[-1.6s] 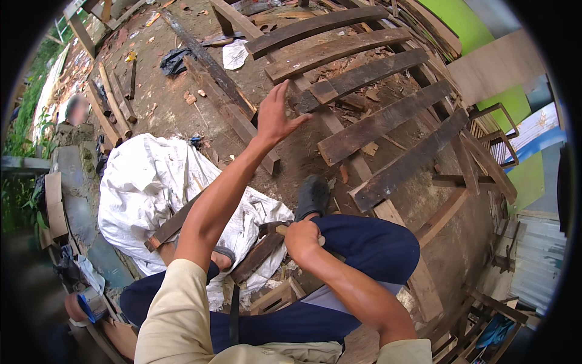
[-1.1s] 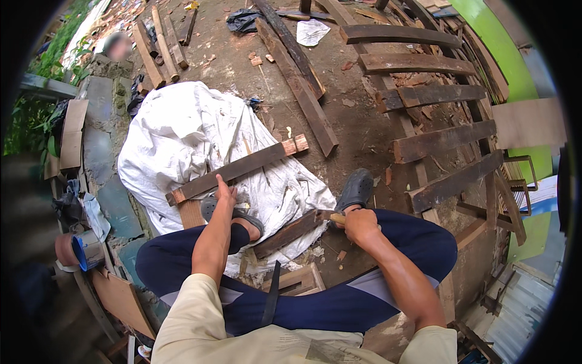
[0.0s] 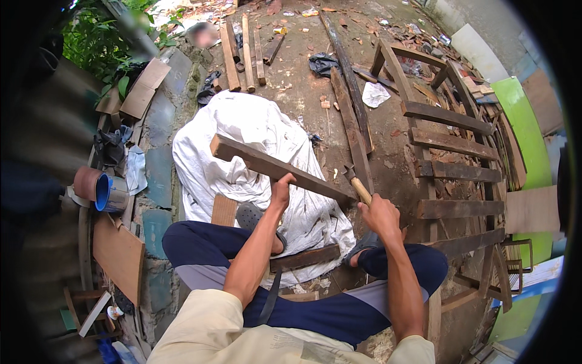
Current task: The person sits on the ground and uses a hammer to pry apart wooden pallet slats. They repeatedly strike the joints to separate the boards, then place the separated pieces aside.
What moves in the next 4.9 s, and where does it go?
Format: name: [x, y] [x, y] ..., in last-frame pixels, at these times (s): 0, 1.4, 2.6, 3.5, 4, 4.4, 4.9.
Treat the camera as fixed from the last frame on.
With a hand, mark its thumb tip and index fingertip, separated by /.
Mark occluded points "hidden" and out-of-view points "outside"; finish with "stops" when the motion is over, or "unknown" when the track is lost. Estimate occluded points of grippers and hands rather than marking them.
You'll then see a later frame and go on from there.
claw hammer with wooden handle: [360, 189] [361, 209] [404, 188] [354, 195] [367, 188] [403, 192] [460, 212]
wide dark wooden slat with notched ends: [284, 172] [348, 241] [284, 187] [285, 196] [325, 178] [378, 160] [451, 184]
left hand: [292, 178]/[290, 165] [338, 235]/[349, 222] [263, 180]/[264, 165] [272, 208]/[287, 172] [315, 178]/[314, 160] [371, 178]/[354, 153] [429, 201]/[423, 188]
right hand: [361, 205]/[373, 207] [353, 221]/[348, 230] [386, 197]/[394, 201] [340, 231]/[350, 208] [348, 220]/[361, 203] [375, 204]/[385, 198] [443, 206]/[443, 207]

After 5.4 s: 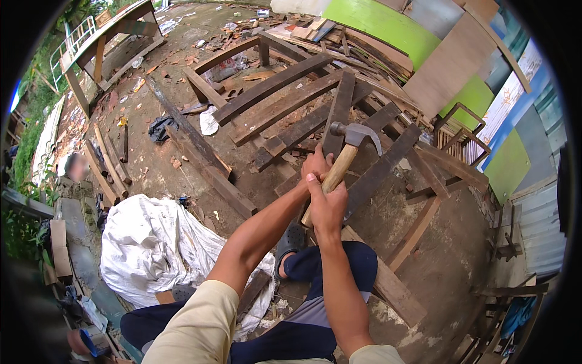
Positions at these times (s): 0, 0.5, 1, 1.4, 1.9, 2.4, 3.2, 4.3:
claw hammer with wooden handle: [342, 164] [336, 167] [321, 176] [281, 198] [284, 195] [290, 179] [223, 252] [249, 266]
curved dark wooden slat with nails: [271, 85] [271, 85] [271, 85] [277, 86] [275, 78] [245, 127] [203, 251] [215, 256]
left hand: [332, 155]/[319, 144] [286, 155]/[279, 134] [252, 119]/[242, 106] [224, 127]/[223, 109] [230, 119]/[227, 116] [229, 212]/[231, 201] [237, 293]/[235, 295] [184, 251]/[204, 250]
right hand: [312, 174]/[322, 172] [308, 178]/[312, 180] [296, 191]/[303, 194] [264, 218]/[271, 220] [266, 215]/[274, 216] [272, 198]/[279, 198] [214, 273]/[226, 268] [249, 293]/[255, 275]

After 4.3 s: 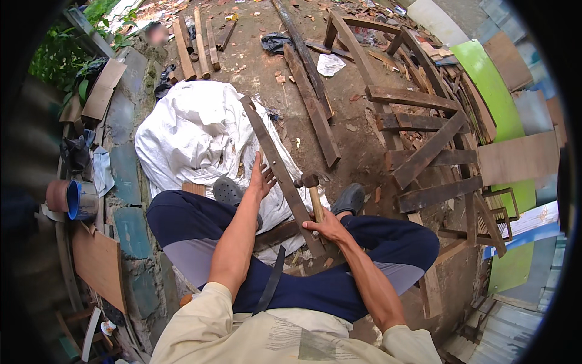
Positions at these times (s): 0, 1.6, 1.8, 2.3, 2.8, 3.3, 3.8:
claw hammer with wooden handle: [315, 200] [303, 200] [294, 196] [293, 199] [288, 192] [285, 188] [288, 196]
curved dark wooden slat with nails: [282, 175] [287, 196] [284, 186] [281, 183] [283, 179] [277, 182] [275, 184]
left hand: [255, 152]/[265, 165] [286, 186]/[276, 186] [287, 182]/[277, 180] [286, 186]/[278, 185] [291, 183]/[279, 181] [270, 156]/[246, 146] [268, 160]/[245, 150]
right hand: [302, 225]/[310, 212] [308, 203]/[314, 195] [302, 195]/[306, 189] [285, 185]/[302, 186] [282, 177]/[286, 180] [270, 181]/[278, 191] [276, 197]/[283, 202]

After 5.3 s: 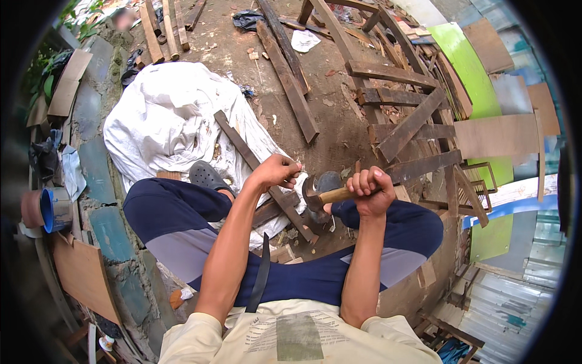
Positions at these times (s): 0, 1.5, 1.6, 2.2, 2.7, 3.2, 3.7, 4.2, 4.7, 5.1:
claw hammer with wooden handle: [335, 195] [292, 203] [294, 206] [285, 224] [293, 205] [312, 191] [302, 177] [292, 171] [295, 176] [285, 187]
curved dark wooden slat with nails: [266, 177] [260, 181] [261, 180] [238, 186] [248, 164] [253, 156] [250, 165] [244, 166] stops
left hand: [302, 165]/[297, 175] [256, 174]/[261, 170] [257, 174]/[261, 171] [244, 193]/[248, 182] [252, 174]/[248, 160] [258, 164]/[255, 153] [253, 171]/[256, 157] [249, 182]/[245, 153] unknown
right hand: [379, 171]/[375, 187] [304, 184]/[303, 203] [304, 189]/[304, 207] [284, 225]/[284, 226] [285, 213]/[291, 219] [306, 196]/[307, 202] [295, 185]/[298, 189] [288, 179]/[293, 178] [292, 183]/[294, 185] [282, 193]/[285, 198]

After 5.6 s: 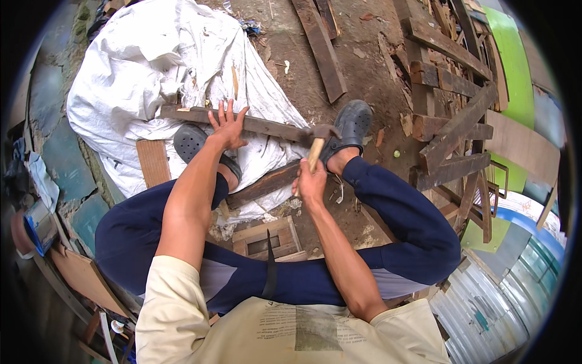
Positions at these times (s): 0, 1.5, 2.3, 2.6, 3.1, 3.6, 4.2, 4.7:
claw hammer with wooden handle: [315, 153] [326, 166] [306, 145] [308, 135] [310, 141] [294, 154] [292, 135] [295, 117]
curved dark wooden slat with nails: [244, 123] [252, 114] [245, 116] [243, 120] [244, 110] [248, 113] [240, 107] [239, 107]
left hand: [244, 146]/[244, 107] [254, 118]/[248, 96] [252, 131]/[239, 105] [251, 135]/[236, 109] [246, 114]/[247, 100] [246, 115]/[249, 101] [250, 106]/[214, 82] [250, 111]/[218, 85]
right hand: [299, 161]/[299, 164] [318, 176]/[320, 176] [313, 151]/[314, 147] [308, 131]/[310, 129] [305, 132]/[308, 142] [293, 143]/[290, 151] [293, 113]/[291, 124] [295, 78]/[293, 93]

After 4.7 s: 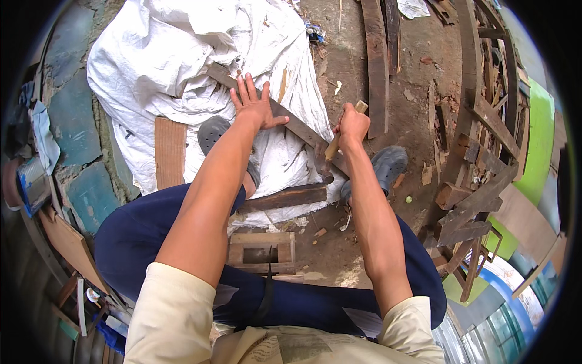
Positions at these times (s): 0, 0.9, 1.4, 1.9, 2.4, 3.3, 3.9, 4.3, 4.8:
claw hammer with wooden handle: [334, 145] [328, 147] [326, 146] [330, 140] [329, 130] [334, 160] [338, 172] stops
curved dark wooden slat with nails: [278, 113] [275, 113] [275, 116] [279, 117] [278, 118] [280, 116] [284, 117] [298, 129] [310, 143]
left hand: [288, 121]/[263, 82] [284, 121]/[259, 89] [283, 128]/[271, 97] [289, 139]/[292, 119] [290, 140]/[293, 119] [295, 133]/[286, 95] [294, 133]/[285, 96] [281, 80]/[279, 71] [333, 149]/[325, 103]
right hand: [346, 105]/[339, 119] [338, 103]/[331, 117] [338, 103]/[331, 116] [337, 100]/[331, 106] [331, 98]/[328, 101] [320, 158]/[330, 165] [339, 184]/[343, 180] [329, 173]/[334, 166] [333, 175]/[336, 164]

